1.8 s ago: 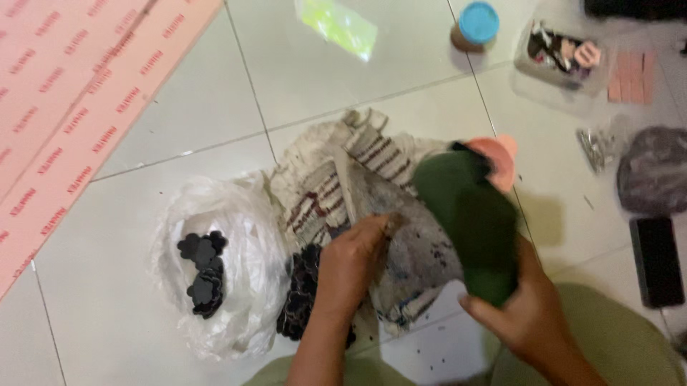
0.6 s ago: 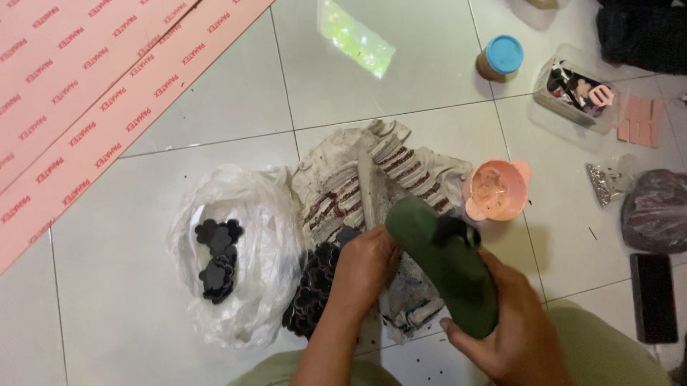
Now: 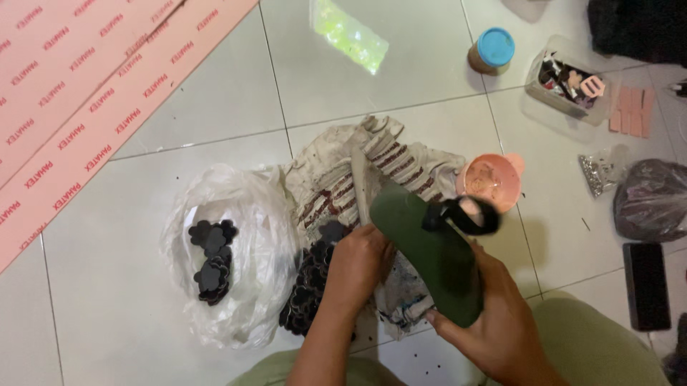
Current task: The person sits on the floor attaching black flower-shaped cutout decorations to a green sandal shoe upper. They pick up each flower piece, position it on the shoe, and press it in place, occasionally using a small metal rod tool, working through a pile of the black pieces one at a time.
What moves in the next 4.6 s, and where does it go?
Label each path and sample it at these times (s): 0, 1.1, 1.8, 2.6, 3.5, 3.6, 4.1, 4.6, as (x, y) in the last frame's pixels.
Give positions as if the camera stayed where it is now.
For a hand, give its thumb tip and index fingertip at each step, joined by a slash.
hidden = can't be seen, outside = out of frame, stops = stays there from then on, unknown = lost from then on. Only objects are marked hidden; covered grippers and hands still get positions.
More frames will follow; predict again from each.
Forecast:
green shoe last with black strap loop: (432, 253) (432, 232) (431, 239) (431, 239) (431, 239) (431, 239) (431, 239) (432, 223)
thin metal punch rod: hidden (371, 224) (379, 222) (304, 241) (215, 219) (239, 211) (358, 209) (356, 216)
black flower cutout: hidden (398, 229) (402, 235) (354, 227) hidden hidden hidden hidden
black flower cutout: hidden hidden hidden hidden hidden (307, 259) (388, 222) (388, 222)
left hand: (393, 242)/(391, 237) (378, 230)/(381, 223) (384, 231)/(392, 222) (325, 215)/(312, 206) (221, 216)/(209, 201) (248, 207)/(238, 190) (364, 211)/(365, 202) (367, 223)/(368, 214)
right hand: (437, 318)/(470, 253) (431, 274)/(471, 234) (420, 231)/(425, 212) (361, 237)/(358, 216) (272, 285)/(274, 267) (318, 261)/(321, 244) (403, 265)/(407, 244) (417, 263)/(463, 217)

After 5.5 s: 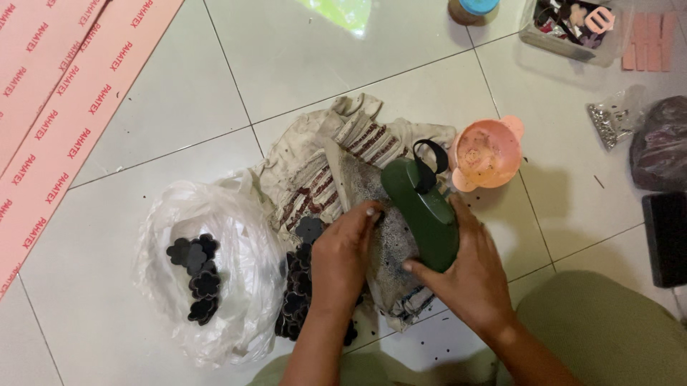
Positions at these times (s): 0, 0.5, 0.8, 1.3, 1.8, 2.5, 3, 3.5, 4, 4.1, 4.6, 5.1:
green shoe last with black strap loop: (421, 212) (596, 229) (426, 243) (618, 357) (636, 320) (426, 217) (406, 228) stops
thin metal punch rod: (374, 212) (387, 207) (388, 206) (390, 204) (387, 206) (368, 201) (368, 217) (316, 197) (303, 184) (329, 197) (348, 208) (347, 206)
black flower cutout: (379, 216) hidden hidden hidden hidden (379, 211) (396, 207) (377, 218) (365, 227) stops
left hand: (372, 220)/(373, 205) (371, 226)/(381, 200) (377, 226)/(381, 212) (376, 224)/(384, 202) (378, 222)/(385, 201) (377, 209)/(375, 199) (379, 220)/(381, 206) (331, 199)/(329, 189) (322, 196)/(323, 191) (339, 203)/(340, 200) (363, 224)/(367, 212) (358, 223)/(364, 210)
right hand: (412, 263)/(457, 200) (493, 275)/(559, 208) (430, 301)/(458, 222) (497, 285)/(587, 199) (512, 285)/(608, 204) (425, 255)/(469, 201) (403, 219)/(417, 184) (396, 221)/(401, 193) (386, 229)/(390, 206) (388, 227)/(396, 211) (386, 231)/(387, 215) (381, 221)/(383, 219)

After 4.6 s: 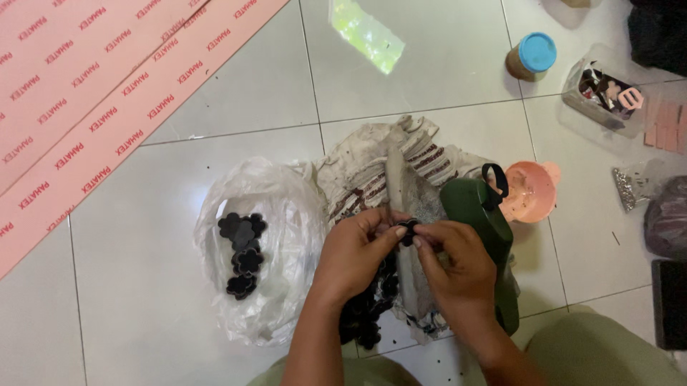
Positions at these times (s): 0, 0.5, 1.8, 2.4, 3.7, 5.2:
thin metal punch rod: (389, 216) (389, 213) (385, 216) (386, 223) (295, 193) (336, 189)
black flower cutout: hidden hidden hidden hidden (391, 246) (418, 239)
left hand: (402, 232)/(405, 223) (398, 230)/(403, 220) (414, 243)/(404, 222) (389, 226)/(392, 208) (289, 184)/(298, 166) (331, 192)/(331, 171)
right hand: (420, 245)/(424, 229) (416, 234)/(418, 233) (416, 236)/(412, 238) (408, 233)/(406, 233) (406, 250)/(404, 233) (413, 244)/(412, 234)

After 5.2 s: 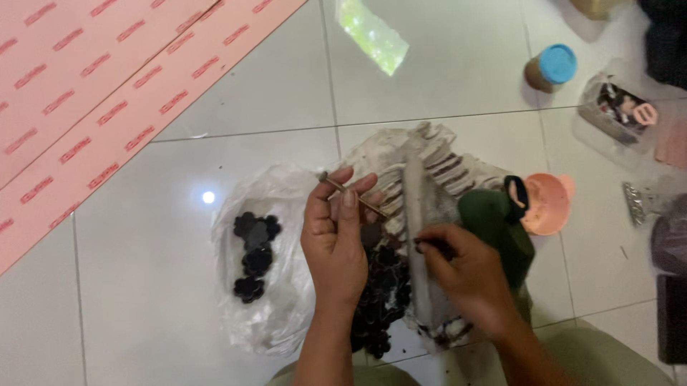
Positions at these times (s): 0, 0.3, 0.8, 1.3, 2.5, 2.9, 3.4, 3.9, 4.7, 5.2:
green shoe last with black strap loop: (499, 241) (499, 241) (499, 241) (491, 244) (496, 249) outside outside outside (497, 234) (493, 239)
thin metal punch rod: (352, 194) (394, 210) (396, 216) (393, 220) hidden (437, 220) (442, 221) (443, 223) (416, 215) (420, 226)
black flower cutout: (429, 247) (427, 234) (425, 227) (425, 227) hidden hidden hidden hidden (444, 225) (448, 232)
left hand: (348, 197)/(347, 175) (399, 212)/(394, 189) (405, 221)/(402, 214) (400, 225)/(399, 218) (424, 236)/(433, 216) (428, 235)/(436, 217) (434, 235)/(440, 220) (435, 234)/(437, 220) (425, 225)/(429, 220) (431, 231)/(432, 221)
right hand: (423, 251)/(422, 241) (418, 232)/(418, 222) (488, 282)/(535, 245) (474, 281)/(502, 247) (479, 316)/(512, 260) (519, 321)/(556, 259) (553, 324)/(637, 250) (552, 337)/(625, 250) (465, 272)/(511, 237) (457, 239)/(469, 215)

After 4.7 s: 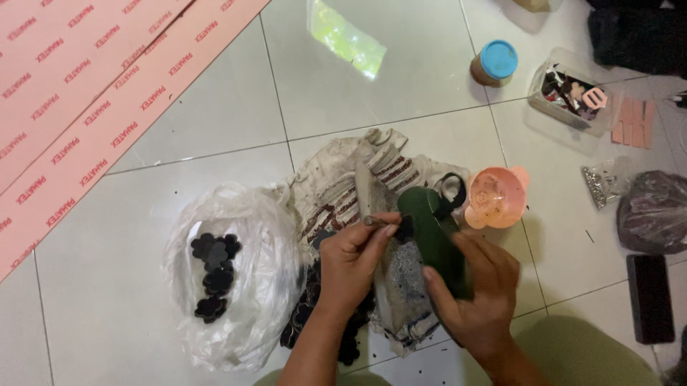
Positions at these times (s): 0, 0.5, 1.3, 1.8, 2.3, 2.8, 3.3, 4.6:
thin metal punch rod: (378, 221) (382, 231) (366, 213) (335, 218) (315, 213) (293, 208) (308, 201) (332, 197)
black flower cutout: (404, 228) (408, 234) (403, 235) (382, 240) (235, 277) hidden hidden hidden
left hand: (387, 230)/(390, 224) (392, 236)/(392, 225) (367, 216)/(373, 199) (342, 214)/(338, 193) (378, 217)/(379, 204) (309, 204)/(305, 188) (321, 203)/(320, 190) (346, 202)/(348, 191)
right hand: (430, 272)/(467, 234) (420, 240)/(430, 216) (421, 241)/(431, 217) (387, 257)/(388, 224) (237, 282)/(233, 261) (342, 261)/(343, 251) (395, 227)/(398, 216) (398, 244)/(395, 229)

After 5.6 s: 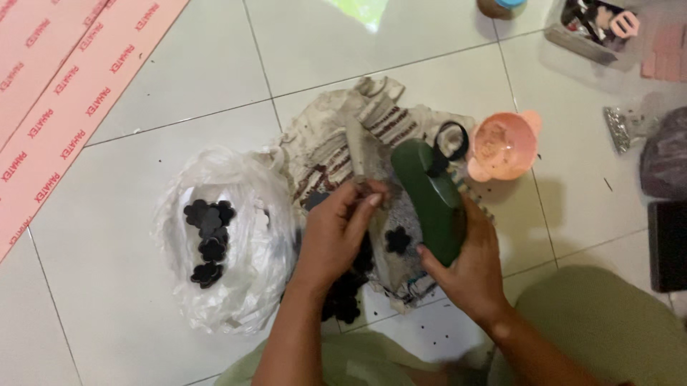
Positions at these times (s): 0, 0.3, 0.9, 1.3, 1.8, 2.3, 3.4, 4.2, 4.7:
green shoe last with black strap loop: (429, 199) (443, 182) (425, 178) (427, 177) (427, 178) (424, 174) outside (447, 251) (436, 248)
thin metal punch rod: (370, 188) (330, 197) (340, 233) (343, 232) (351, 235) (378, 235) (396, 226) hidden hidden
left hand: (374, 198)/(380, 191) (340, 203)/(345, 194) (345, 235)/(348, 227) (349, 236)/(351, 226) (360, 238)/(361, 230) (378, 243)/(380, 232) (382, 247)/(391, 225) (388, 240)/(395, 223) (396, 243)/(400, 229)
right hand: (423, 248)/(468, 192) (426, 234)/(474, 182) (409, 226)/(460, 177) (410, 225)/(462, 178) (412, 225)/(462, 179) (411, 231)/(462, 171) (501, 352)/(578, 242) (457, 313)/(481, 245) (455, 306)/(474, 238)

